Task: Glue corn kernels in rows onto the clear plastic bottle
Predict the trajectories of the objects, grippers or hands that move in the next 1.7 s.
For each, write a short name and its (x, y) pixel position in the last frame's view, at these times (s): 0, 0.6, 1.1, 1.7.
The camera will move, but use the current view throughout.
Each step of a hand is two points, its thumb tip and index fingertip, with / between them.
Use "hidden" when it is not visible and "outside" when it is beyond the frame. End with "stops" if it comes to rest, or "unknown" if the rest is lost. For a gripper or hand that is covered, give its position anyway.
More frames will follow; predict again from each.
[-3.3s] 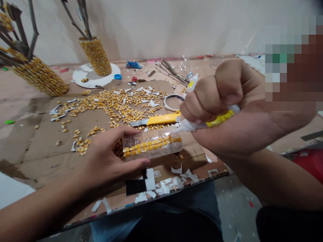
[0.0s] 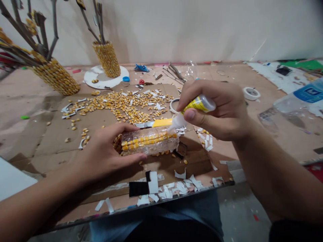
white glue bottle with yellow label: (194, 110) (205, 115) (209, 117) (196, 97)

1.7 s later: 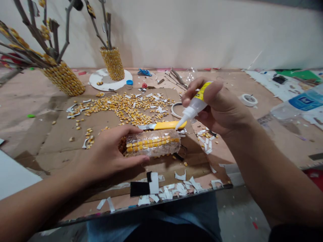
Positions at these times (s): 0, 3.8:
white glue bottle with yellow label: (198, 102) (190, 109)
right hand: (210, 84)/(191, 94) (174, 106)/(183, 109)

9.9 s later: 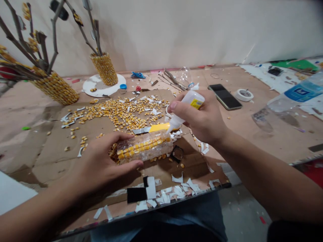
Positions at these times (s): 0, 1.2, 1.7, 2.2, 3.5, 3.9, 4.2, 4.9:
clear plastic bottle with rows of corn kernels: (144, 147) hidden hidden (145, 148) (145, 158) (145, 158) (145, 158) (136, 157)
white glue bottle with yellow label: (185, 109) (185, 112) (183, 112) (191, 92) (181, 97) stops
yellow utility knife: (156, 128) (156, 128) (156, 128) (156, 128) (156, 128) (152, 131) (157, 127) (170, 112)
right hand: (164, 103)/(178, 116) (175, 114)/(174, 114) (177, 114)/(174, 114) (183, 90)/(185, 92) (182, 95)/(184, 95) (159, 134)/(156, 130) (163, 129)/(162, 128) (167, 118)/(166, 116)

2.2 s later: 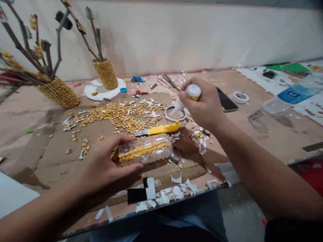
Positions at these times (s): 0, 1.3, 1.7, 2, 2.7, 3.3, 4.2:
clear plastic bottle with rows of corn kernels: (145, 149) (145, 159) (145, 159) (145, 159) (136, 157) (123, 148) (130, 153)
white glue bottle with yellow label: (188, 96) (179, 100) stops
yellow utility knife: (158, 130) (158, 130) (155, 132) (158, 128) (169, 115) (164, 124) (164, 124)
left hand: (138, 161)/(133, 144) (120, 133)/(122, 133) (130, 137)/(130, 137) (128, 137)/(128, 136) (124, 164)/(127, 143) (112, 155)/(115, 133) (119, 160)/(121, 143)
right hand: (180, 94)/(182, 96) (180, 98)/(183, 98) (158, 136)/(155, 132) (162, 131)/(161, 130) (166, 121)/(165, 119) (173, 151)/(164, 155) (158, 147)/(160, 150)

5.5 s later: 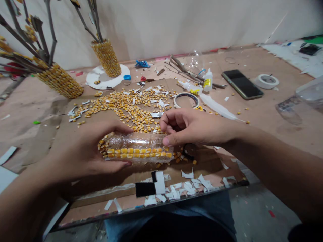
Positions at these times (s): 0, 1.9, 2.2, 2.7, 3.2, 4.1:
clear plastic bottle with rows of corn kernels: (139, 149) hidden (130, 139) (133, 141) (135, 142) (136, 143)
right hand: (161, 153)/(165, 133) (182, 141)/(183, 144) (174, 138)/(171, 141) (172, 143)/(172, 144) (173, 146)/(173, 145) (173, 144)/(173, 137)

